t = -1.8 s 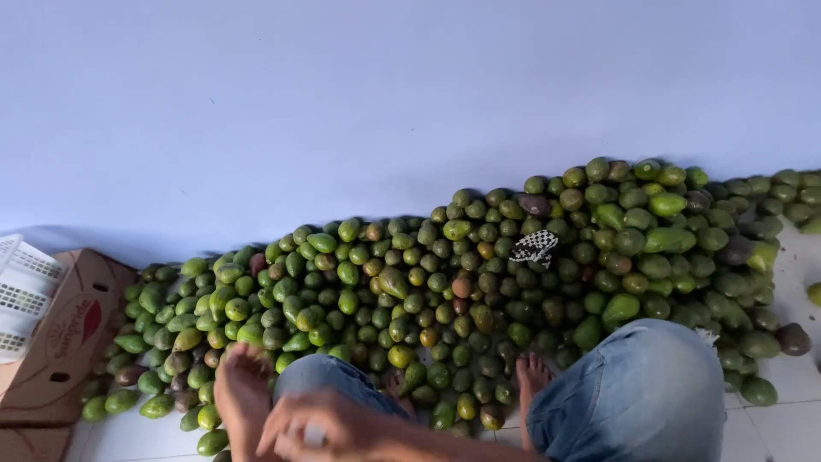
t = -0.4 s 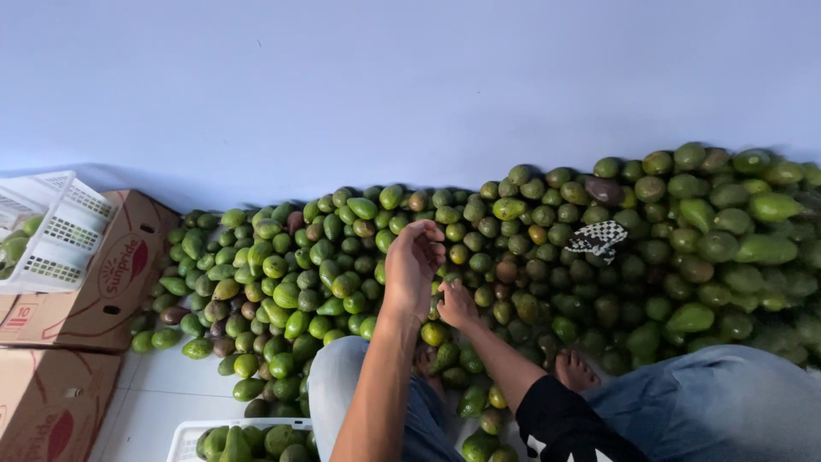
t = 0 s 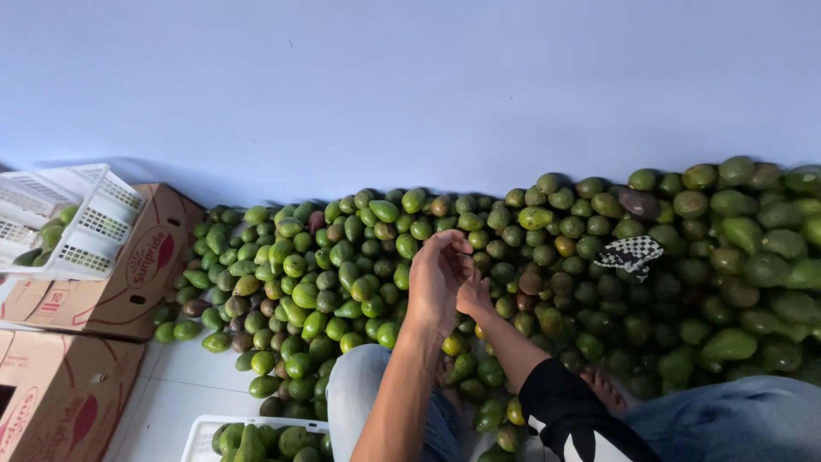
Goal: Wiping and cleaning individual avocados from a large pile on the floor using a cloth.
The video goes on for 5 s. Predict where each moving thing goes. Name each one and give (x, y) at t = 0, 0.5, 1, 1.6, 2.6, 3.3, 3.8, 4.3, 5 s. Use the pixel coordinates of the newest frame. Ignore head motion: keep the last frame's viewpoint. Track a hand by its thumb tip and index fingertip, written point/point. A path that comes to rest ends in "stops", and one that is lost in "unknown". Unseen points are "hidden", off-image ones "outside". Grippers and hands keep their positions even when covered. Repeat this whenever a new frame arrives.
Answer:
large speckled avocado: hidden hidden (471, 230) (463, 270) (470, 273) (463, 294) (493, 326) (485, 339) (480, 340)
black-and-white checkered cloth: (630, 254) (630, 254) (630, 254) (630, 254) (640, 255) (530, 200) (516, 238) (515, 233) (523, 249)
left hand: (444, 236)/(462, 236) (444, 233)/(459, 235) (435, 235)/(449, 230) (411, 238)/(428, 223) (417, 237)/(447, 214) (417, 242)/(440, 225) (460, 247)/(492, 236) (455, 255)/(495, 240) (455, 262)/(494, 238)
right hand: (462, 298)/(461, 285) (443, 269)/(445, 263) (497, 227)/(478, 224) (493, 280)/(472, 226) (631, 254)/(634, 253) (552, 183)/(550, 177) (529, 224)/(516, 216) (518, 227)/(522, 204) (548, 238)/(529, 236)

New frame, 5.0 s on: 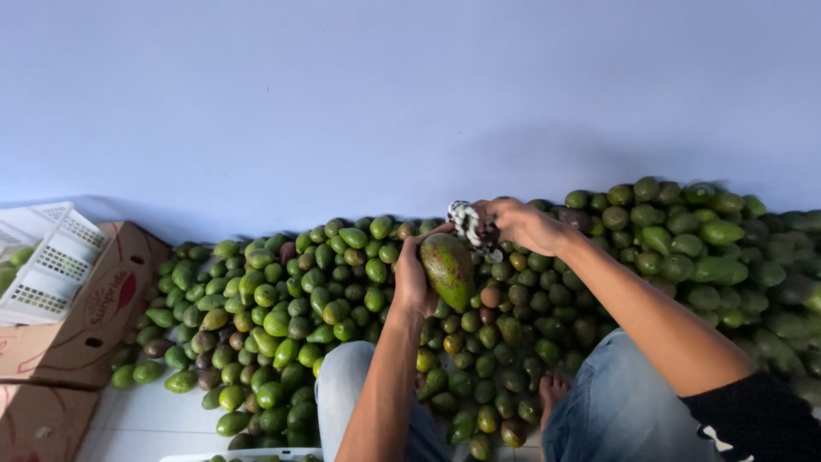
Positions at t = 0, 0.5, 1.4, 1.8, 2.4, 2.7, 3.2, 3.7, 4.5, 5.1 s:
large speckled avocado: (446, 269) (448, 261) (437, 204) (450, 202) (447, 214) (459, 212) (450, 211) (439, 198) (466, 213) (457, 213)
black-and-white checkered cloth: (472, 227) (487, 217) (471, 191) (480, 176) (482, 199) (495, 188) (485, 190) (473, 200) (488, 179) (486, 187)
left hand: (422, 237)/(450, 220) (420, 231)/(450, 219) (407, 177)/(422, 173) (421, 180)/(435, 169) (417, 192)/(432, 182) (427, 193)/(451, 194) (416, 191)/(438, 192) (403, 195)/(430, 200) (435, 194)/(459, 201) (426, 196)/(449, 196)
right hand: (490, 223)/(476, 224) (480, 215)/(483, 198) (453, 175)/(461, 155) (478, 154)/(465, 147) (480, 184)/(465, 178) (493, 174)/(480, 173) (484, 180)/(472, 173) (488, 178)/(480, 171) (501, 155)/(474, 156) (495, 165)/(468, 162)

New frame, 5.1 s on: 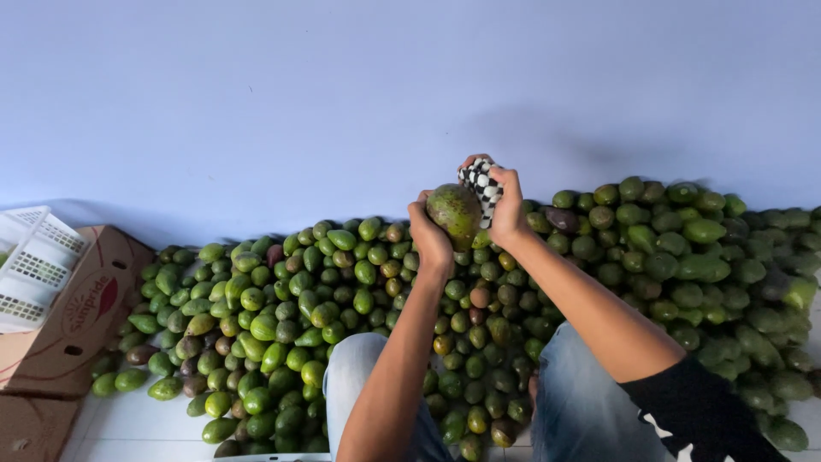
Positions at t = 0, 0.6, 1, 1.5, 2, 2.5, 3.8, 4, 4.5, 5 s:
large speckled avocado: (453, 213) (450, 214) (430, 202) (438, 212) (446, 217) hidden (462, 209) (469, 221) (459, 216) (457, 218)
black-and-white checkered cloth: (481, 187) (484, 181) (463, 216) (471, 203) (471, 207) (446, 218) (492, 202) (487, 193) (483, 189) (483, 196)
left hand: (422, 196)/(445, 196) (415, 200)/(435, 204) (402, 199)/(418, 202) (403, 199)/(420, 208) (411, 208)/(434, 211) (436, 214)/(444, 214) (421, 196)/(440, 211) (435, 198)/(442, 213) (424, 207)/(452, 198) (418, 213)/(450, 206)
right hand: (490, 165)/(463, 162) (491, 172)/(478, 167) (466, 212)/(460, 193) (482, 175)/(463, 176) (476, 171)/(460, 182) (437, 226)/(437, 202) (500, 170)/(487, 174) (491, 167)/(485, 176) (486, 169)/(475, 170) (488, 176)/(475, 176)

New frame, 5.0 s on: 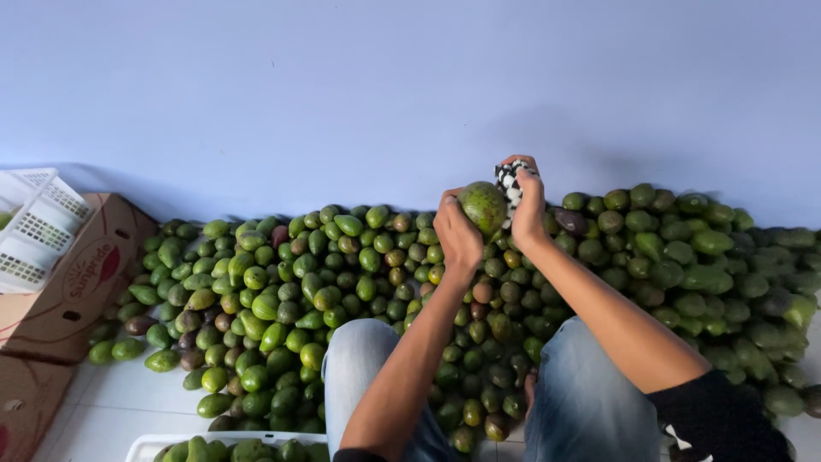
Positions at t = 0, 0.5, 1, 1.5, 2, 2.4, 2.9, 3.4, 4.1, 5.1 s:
large speckled avocado: (481, 208) (473, 205) (467, 202) (463, 201) (478, 210) (465, 211) (452, 212) (435, 216) (427, 207) (266, 385)
black-and-white checkered cloth: (511, 187) (506, 190) (503, 204) (490, 232) (491, 185) (456, 192) (504, 221) (552, 222) (549, 250) (557, 258)
left hand: (442, 200)/(474, 195) (438, 199)/(465, 195) (430, 200)/(459, 191) (425, 200)/(453, 187) (439, 197)/(466, 199) (460, 204)/(464, 208) (429, 203)/(453, 196) (398, 206)/(415, 219) (394, 206)/(414, 200) (237, 410)/(237, 389)
right hand: (518, 167)/(503, 167) (515, 173)/(503, 173) (512, 187)/(505, 174) (517, 188)/(514, 207) (480, 154)/(466, 161) (447, 203)/(451, 180) (497, 225)/(495, 201) (538, 220)/(577, 204) (543, 265)/(556, 248) (300, 425)/(283, 378)

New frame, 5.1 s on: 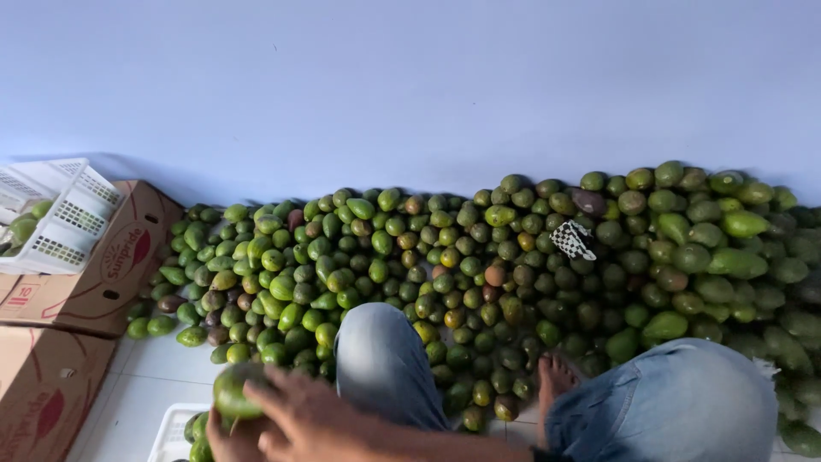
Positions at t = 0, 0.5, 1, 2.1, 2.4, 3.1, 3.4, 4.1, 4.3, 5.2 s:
round bright green avocado: (382, 241) (382, 241) (382, 241) (382, 241) (379, 241) (372, 240) (376, 217) (452, 198) (454, 207) (438, 211)

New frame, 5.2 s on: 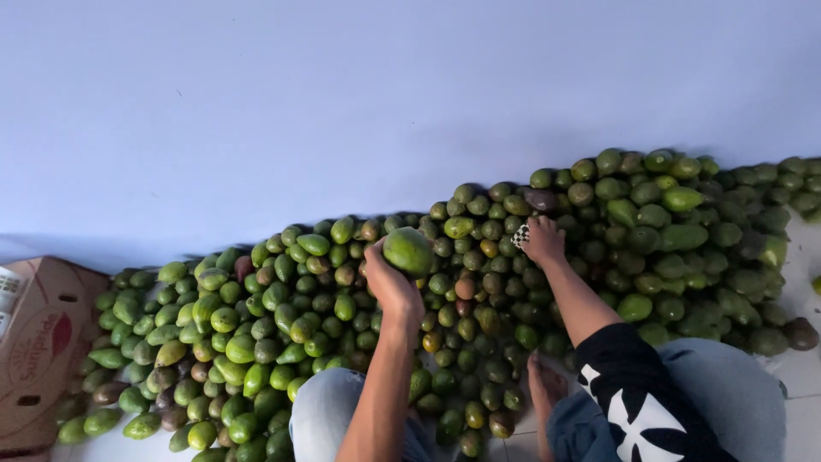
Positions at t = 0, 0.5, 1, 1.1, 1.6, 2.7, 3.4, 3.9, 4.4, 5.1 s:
black-and-white checkered cloth: (523, 236) (521, 232) (460, 173) (449, 175) (433, 195) (438, 203) (436, 208) (429, 216) (430, 210) (439, 197)
round bright green avocado: (408, 252) (411, 254) (405, 246) (406, 241) (409, 242) (402, 240) (388, 243) (381, 242) (385, 235) (399, 249)
left hand: (379, 229)/(387, 225) (381, 237)/(392, 231) (373, 228)/(388, 226) (374, 226)/(386, 221) (379, 226)/(401, 219) (369, 216)/(382, 209) (360, 228)/(379, 221) (355, 239)/(380, 223) (359, 235)/(380, 218) (367, 232)/(390, 222)
right hand: (523, 241)/(531, 220) (516, 238)/(530, 228) (450, 172)/(461, 154) (437, 177)/(445, 147) (424, 199)/(410, 189) (424, 204)/(418, 205) (421, 214)/(420, 209) (409, 228)/(413, 219) (409, 227)/(413, 215) (426, 207)/(422, 205)

